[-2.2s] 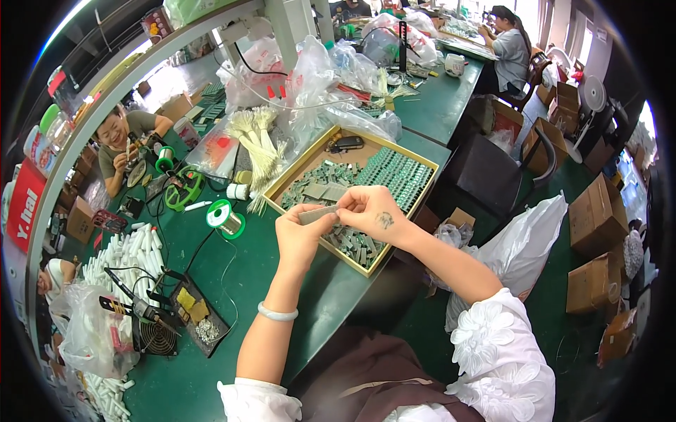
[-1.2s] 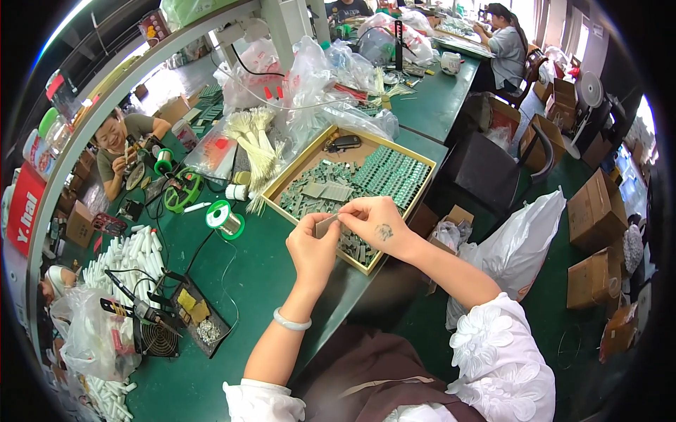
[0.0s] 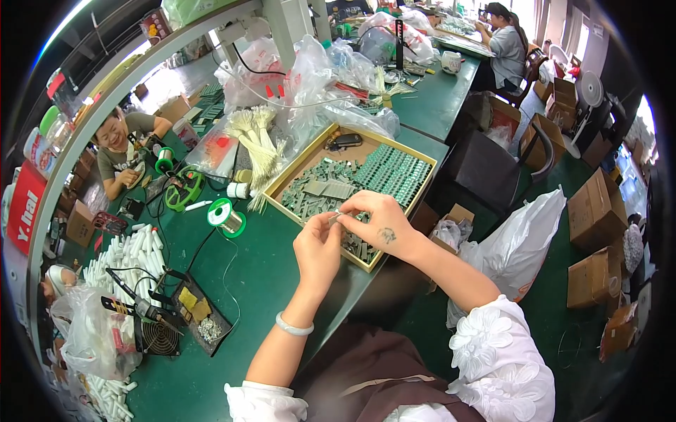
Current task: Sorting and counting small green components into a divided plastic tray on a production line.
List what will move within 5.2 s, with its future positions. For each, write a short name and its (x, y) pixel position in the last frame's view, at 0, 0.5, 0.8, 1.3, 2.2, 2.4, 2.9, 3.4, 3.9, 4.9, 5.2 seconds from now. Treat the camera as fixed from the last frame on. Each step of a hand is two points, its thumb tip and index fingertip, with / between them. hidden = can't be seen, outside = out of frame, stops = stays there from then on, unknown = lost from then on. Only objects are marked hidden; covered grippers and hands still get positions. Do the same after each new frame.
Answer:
gray-green circuit board strip: (316, 188) (316, 188) (316, 188) (307, 189) (300, 192) (309, 205) (323, 223) (322, 229) (325, 230) (331, 223) (332, 225)
left hand: (338, 222)/(335, 216) (340, 222)/(338, 213) (338, 221)/(337, 207) (300, 216)/(297, 207) (312, 195)/(309, 192) (322, 205)/(319, 204) (334, 224)/(328, 221) (335, 228)/(330, 226) (335, 228)/(331, 223) (337, 225)/(334, 218) (335, 227)/(328, 216)
right hand: (344, 218)/(347, 212) (343, 220)/(347, 215) (343, 206)/(352, 207) (321, 193)/(323, 186) (320, 191)/(318, 181) (330, 201)/(328, 198) (344, 221)/(342, 218) stops

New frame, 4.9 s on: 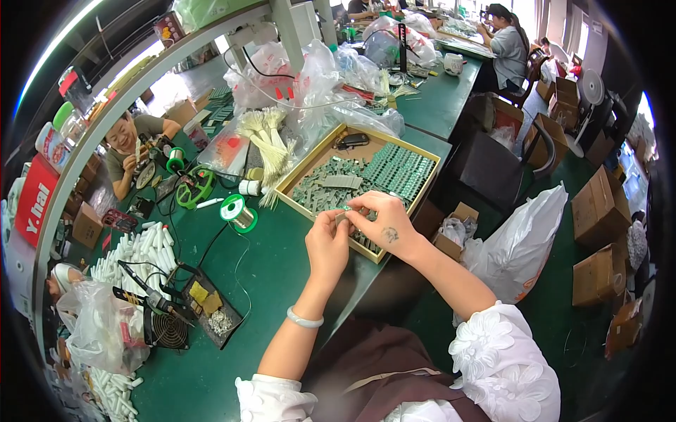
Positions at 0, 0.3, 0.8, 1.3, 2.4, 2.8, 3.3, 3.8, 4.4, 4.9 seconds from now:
gray-green circuit board strip: (341, 181) (341, 181) (341, 181) (337, 181) (324, 211) (326, 214) stops
left hand: (346, 218)/(342, 213) (343, 221)/(337, 211) (344, 219)/(343, 207) (343, 211)/(341, 196) (336, 209)/(328, 208) stops
right hand: (350, 214)/(354, 211) (349, 218)/(352, 215) (350, 215)/(354, 215) (352, 188)/(356, 188) (342, 202)/(342, 198) (344, 206)/(344, 203) (345, 205)/(346, 202) (346, 203)/(347, 198) (345, 208)/(346, 206) (341, 208)/(342, 205)

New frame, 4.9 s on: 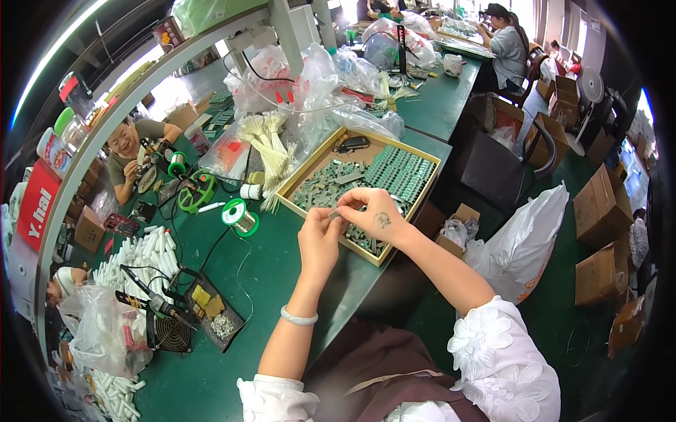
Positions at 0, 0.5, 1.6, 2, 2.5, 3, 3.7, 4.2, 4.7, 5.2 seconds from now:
gray-green circuit board strip: (349, 178) (349, 178) (348, 176) (321, 203) (327, 214) (332, 215) (331, 214) (333, 210) (334, 209) hidden
left hand: (335, 217)/(332, 214) (336, 214)/(333, 213) (332, 209)/(324, 193) (335, 199)/(329, 196) (341, 213)/(335, 214) (344, 214)/(338, 215) (340, 215)/(334, 212) (336, 213)/(334, 206) (336, 215)/(331, 203) (328, 203)/(322, 184)
right hand: (342, 211)/(343, 208) (342, 210)/(344, 208) (346, 183)/(362, 169) (342, 196)/(339, 195) (342, 207)/(342, 201) (346, 205)/(347, 202) (346, 206)/(347, 204) (344, 207)/(346, 202) (342, 209)/(346, 208) (386, 178)/(394, 168)

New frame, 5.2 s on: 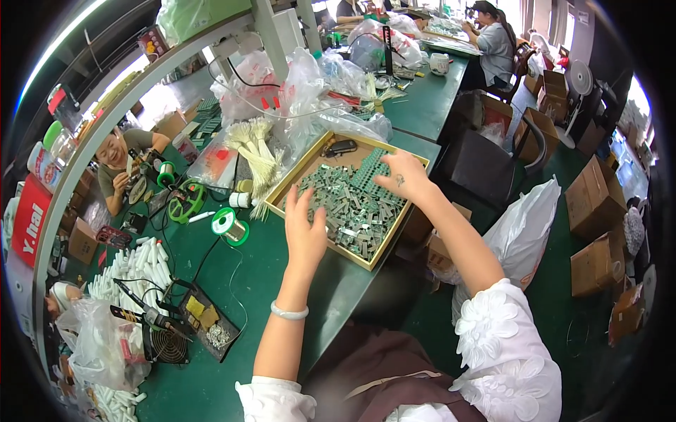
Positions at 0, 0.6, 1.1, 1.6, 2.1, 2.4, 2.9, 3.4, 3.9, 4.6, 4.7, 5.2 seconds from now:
large green circuit board panel: (373, 172) (342, 193) (329, 219) (317, 225) (317, 223) (314, 217) (301, 205) (308, 210) (317, 214) (322, 211) stops
left hand: (319, 209)/(312, 190) (322, 201)/(320, 185) (331, 221)/(329, 214) (322, 219)/(319, 214) (318, 224)/(314, 212) (318, 224)/(310, 206) (318, 212)/(309, 199) (325, 212)/(318, 208) (332, 216)/(326, 209) (335, 217)/(331, 207) (334, 216)/(329, 205) (337, 215)/(324, 200)
right hand: (376, 181)/(384, 171) (353, 185)/(344, 179) (335, 207)/(329, 194) (322, 200)/(323, 187) (318, 190)/(320, 181) (319, 217)/(321, 205) (330, 188)/(325, 178) (334, 209)/(335, 207) (342, 210)/(340, 205) (345, 204)/(342, 196) (344, 205)/(341, 198) (341, 211)/(341, 208)

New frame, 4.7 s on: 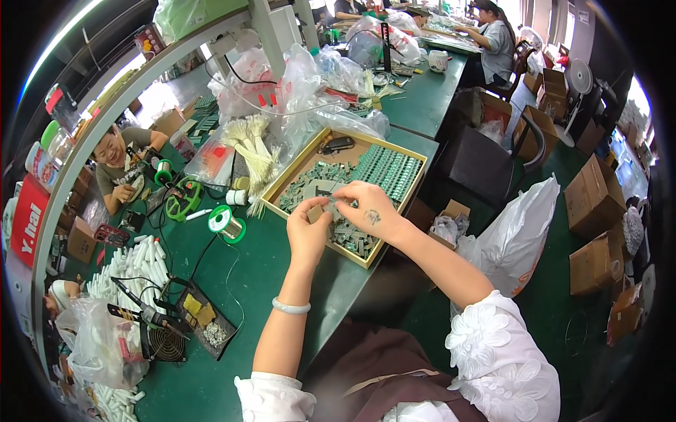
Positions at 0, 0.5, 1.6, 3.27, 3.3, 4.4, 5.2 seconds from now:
left hand: (331, 213)/(326, 202) (333, 212)/(321, 197) (315, 210)/(313, 203) (324, 210)/(322, 205) (323, 209)/(323, 204) (328, 211)/(325, 207) (299, 213)/(297, 207)
right hand: (341, 202)/(337, 195) (338, 208)/(338, 205) (341, 198)/(335, 193) (341, 205)/(339, 202) (342, 204)/(340, 201) (337, 208)/(339, 207) (317, 190)/(323, 182)

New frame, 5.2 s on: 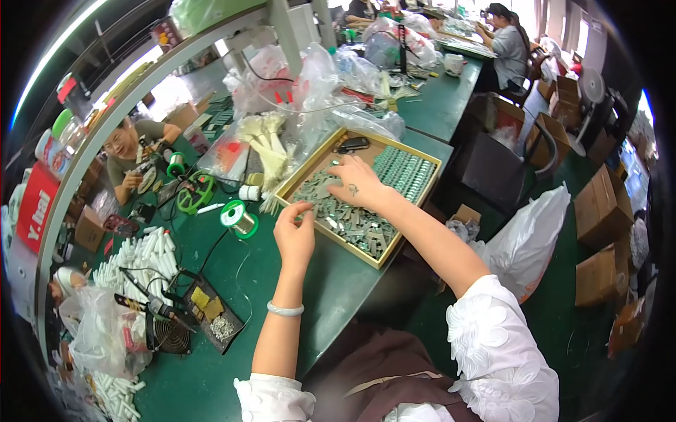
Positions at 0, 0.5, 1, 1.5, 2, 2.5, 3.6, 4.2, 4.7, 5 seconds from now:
gray-green circuit board strip: (330, 185) (331, 184) (352, 195) (350, 200) (348, 206) (345, 210) hidden hidden hidden hidden
gray-green circuit board strip: (341, 185) (341, 185) (341, 185) (341, 185) (341, 185) (341, 185) (322, 202) (324, 213) stops
left hand: (313, 212)/(312, 205) (329, 197)/(326, 196) (340, 205)/(337, 204) (360, 205)/(358, 204) (348, 212)/(344, 206) (345, 214)/(340, 208) (329, 203)/(318, 191) (338, 212)/(332, 210) stops
right hand: (332, 190)/(338, 182) (343, 179)/(343, 180) (361, 184)/(361, 186) (376, 194)/(376, 194) (359, 207)/(355, 200) (352, 210)/(352, 207) (343, 197)/(343, 195) (344, 208)/(346, 207) stops

